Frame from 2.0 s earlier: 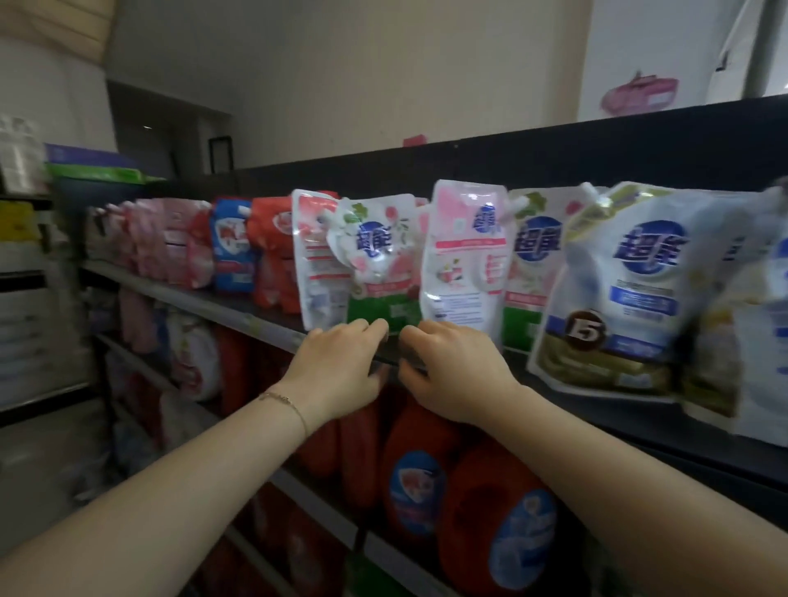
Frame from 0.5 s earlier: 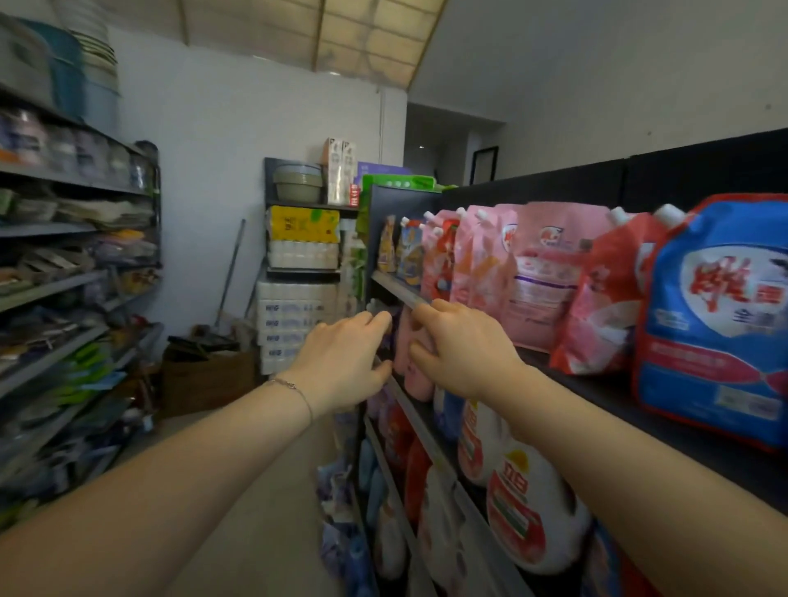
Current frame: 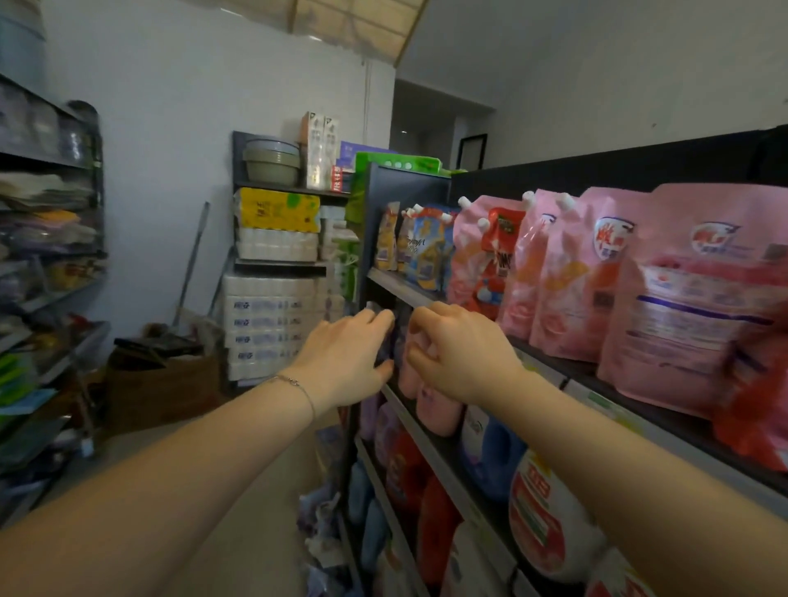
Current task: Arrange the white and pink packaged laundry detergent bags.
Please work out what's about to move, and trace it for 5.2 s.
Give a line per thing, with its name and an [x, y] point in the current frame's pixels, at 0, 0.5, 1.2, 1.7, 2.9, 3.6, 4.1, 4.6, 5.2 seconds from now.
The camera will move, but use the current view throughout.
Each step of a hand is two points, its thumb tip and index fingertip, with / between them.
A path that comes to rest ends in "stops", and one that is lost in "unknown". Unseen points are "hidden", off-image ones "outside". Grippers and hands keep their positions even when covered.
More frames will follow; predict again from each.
red and white detergent pouch: [497, 261] [497, 261] [497, 261] [497, 261] [486, 262] [523, 276] [556, 280] [508, 259] [577, 280]
pink spouted detergent pouch: hidden [516, 262] [516, 262] [516, 262] [516, 262] [566, 270] [637, 287] [676, 297] [676, 297]
left hand: [403, 351]/[395, 319] [386, 297]/[391, 276] [453, 293]/[458, 266] [466, 286]/[470, 274] [469, 285]/[470, 276] [467, 287]/[469, 274] [466, 288]/[468, 274] [466, 287]/[468, 274] [470, 287]/[476, 275]
right hand: [406, 337]/[410, 321] [382, 284]/[389, 278] [446, 279]/[454, 278] [453, 281]/[457, 289] [466, 282]/[512, 273] [519, 297]/[554, 282] [548, 307]/[590, 282] [509, 295]/[505, 262] [555, 279]/[580, 285]

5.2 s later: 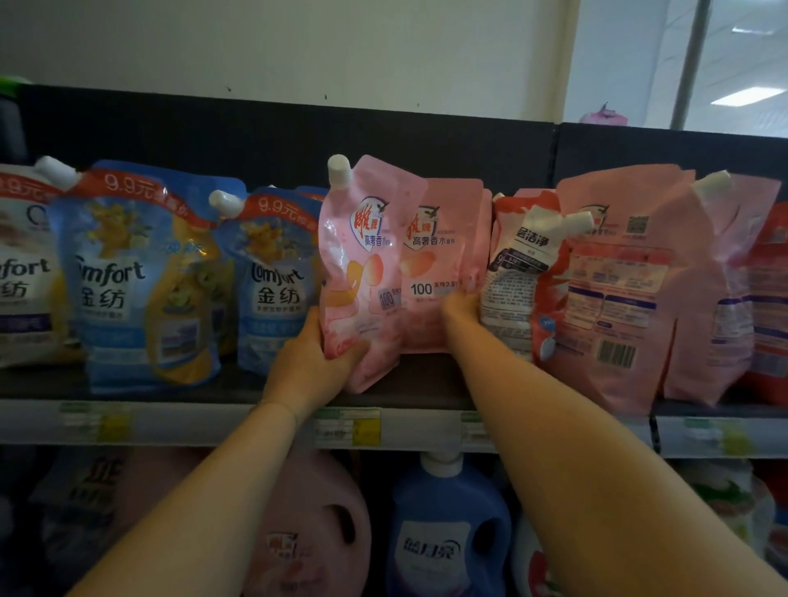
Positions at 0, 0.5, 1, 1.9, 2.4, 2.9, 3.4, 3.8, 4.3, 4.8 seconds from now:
pink spouted detergent pouch: [364, 271] [366, 271] [386, 272] [462, 273] [472, 276] [463, 269] stops
red and white detergent pouch: [524, 286] [534, 282] [542, 280] [578, 274] [599, 277] [577, 277] [577, 277] [570, 289] [572, 286] [583, 289]
pink spouted detergent pouch: [618, 289] [618, 289] [618, 289] [618, 289] [618, 289] [618, 289] [618, 289] [618, 289] [629, 290] [674, 235]
left hand: [368, 342]/[344, 313] [387, 328]/[356, 309] [395, 328]/[378, 313] [459, 329]/[447, 316] [473, 316]/[405, 291] [453, 353]/[480, 294] [518, 335]/[511, 310] [604, 375]/[540, 299] [584, 363]/[532, 291] [594, 321]/[561, 288]
right hand: [460, 288]/[473, 287] [457, 303]/[457, 298] [473, 270]/[496, 277] [497, 336]/[496, 321] [515, 338]/[513, 324] [498, 362]/[492, 322] [533, 339]/[544, 347] [655, 342]/[687, 372] [648, 314]/[659, 323] [716, 249]/[711, 278]

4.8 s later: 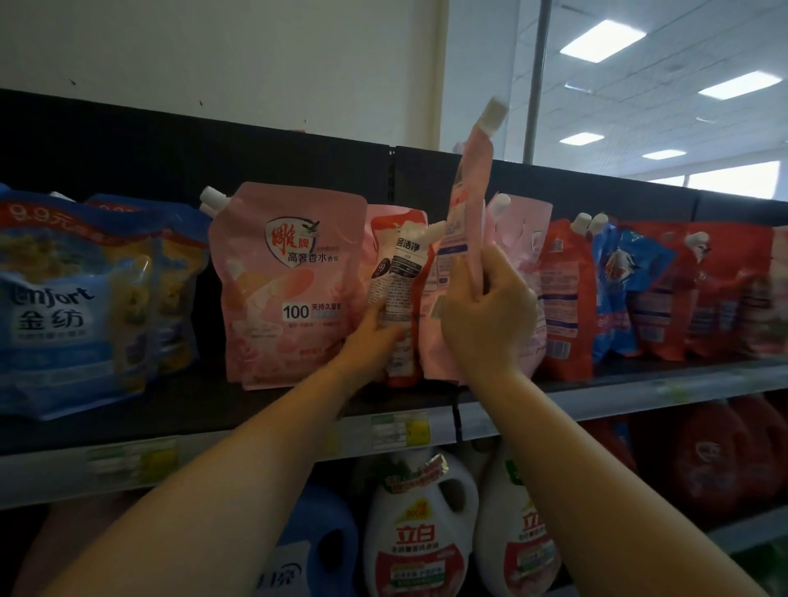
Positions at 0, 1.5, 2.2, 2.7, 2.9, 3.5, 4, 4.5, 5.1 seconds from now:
pink spouted detergent pouch: [463, 246] [285, 299] [299, 293] [299, 293] [299, 294] [291, 287] [220, 286] stops
pink spouted detergent pouch: hidden [466, 303] [466, 303] [466, 303] [466, 303] [466, 303] [472, 293] [465, 277] [431, 260]
left hand: [408, 325]/[387, 296] [233, 281]/[181, 238] [270, 399]/[280, 310] [268, 381]/[278, 309] [263, 382]/[273, 309] [329, 351]/[316, 335] [459, 336]/[444, 329] [431, 299]/[441, 325] [391, 273]/[373, 285]
right hand: [462, 257]/[459, 281] [210, 382]/[240, 294] [283, 385]/[293, 304] [271, 379]/[290, 304] [281, 370]/[284, 308] [341, 347]/[336, 338] [480, 353]/[485, 350] [479, 344]/[491, 347] [408, 384]/[457, 280]

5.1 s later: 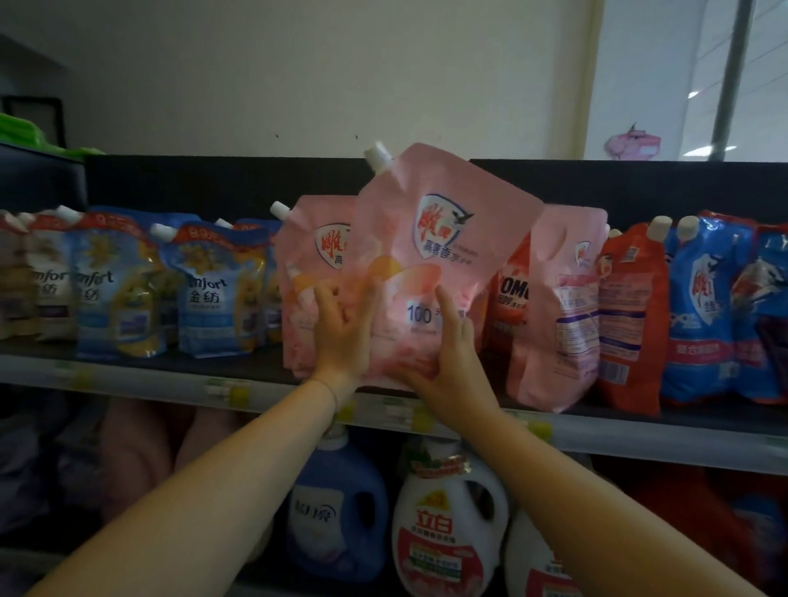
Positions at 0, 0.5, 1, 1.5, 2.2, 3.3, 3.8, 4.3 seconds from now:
red and white detergent pouch: [418, 300] [419, 303] [461, 301] [490, 302] [503, 296] hidden [572, 303] [563, 302]
pink spouted detergent pouch: [425, 265] [325, 284] [370, 276] [391, 279] [411, 284] [452, 289] [480, 288] [463, 284]
left hand: [372, 273]/[360, 283] [280, 286]/[293, 309] [322, 279]/[329, 311] [353, 282]/[357, 318] [379, 288]/[368, 310] [441, 308]/[424, 294] [462, 305]/[444, 309] [462, 341]/[474, 293]
right hand: [386, 367]/[439, 282] [397, 340]/[442, 302] [455, 337]/[496, 309] [471, 336]/[535, 283] [451, 355]/[446, 328] unknown

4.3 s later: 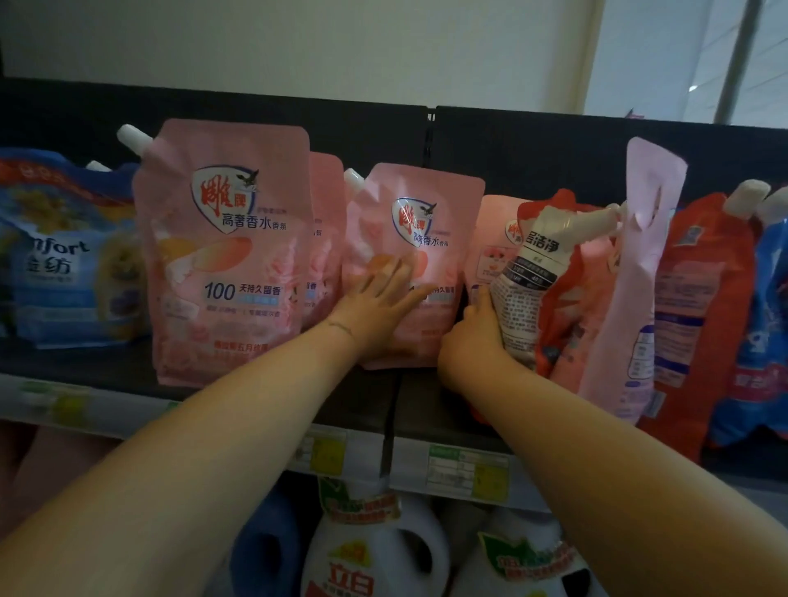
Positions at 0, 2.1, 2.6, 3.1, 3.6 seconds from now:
red and white detergent pouch: [542, 295] [565, 261] [576, 291] stops
pink spouted detergent pouch: [409, 265] [448, 268] [448, 268] hidden hidden
pink spouted detergent pouch: [630, 289] [636, 276] [660, 215] [374, 224] [401, 281]
left hand: [410, 340]/[429, 278] [561, 318]/[552, 308] unknown
right hand: [446, 367]/[454, 324] [644, 221]/[638, 274] [663, 193]/[688, 278] [478, 226]/[480, 266] [418, 343]/[447, 288]

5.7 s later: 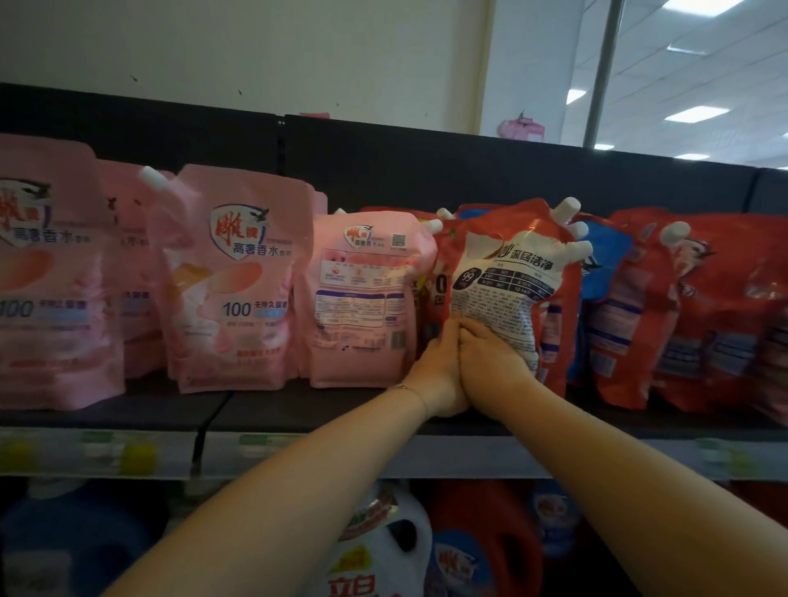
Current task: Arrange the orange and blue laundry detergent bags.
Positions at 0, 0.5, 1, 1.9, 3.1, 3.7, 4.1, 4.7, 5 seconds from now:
red and white detergent pouch: [505, 314] [503, 316] [486, 324] stops
pink spouted detergent pouch: [363, 299] [363, 299] [369, 291] [372, 298] [321, 294] [225, 286] [223, 282] [228, 283] [218, 300]
left hand: [485, 388]/[468, 324] [395, 361]/[388, 328] [384, 375]/[322, 310] [375, 378]/[342, 306] [243, 317]/[256, 342] [123, 288]/[101, 278] [176, 401]/[173, 284] [171, 395]/[181, 286] [229, 357]/[235, 327]

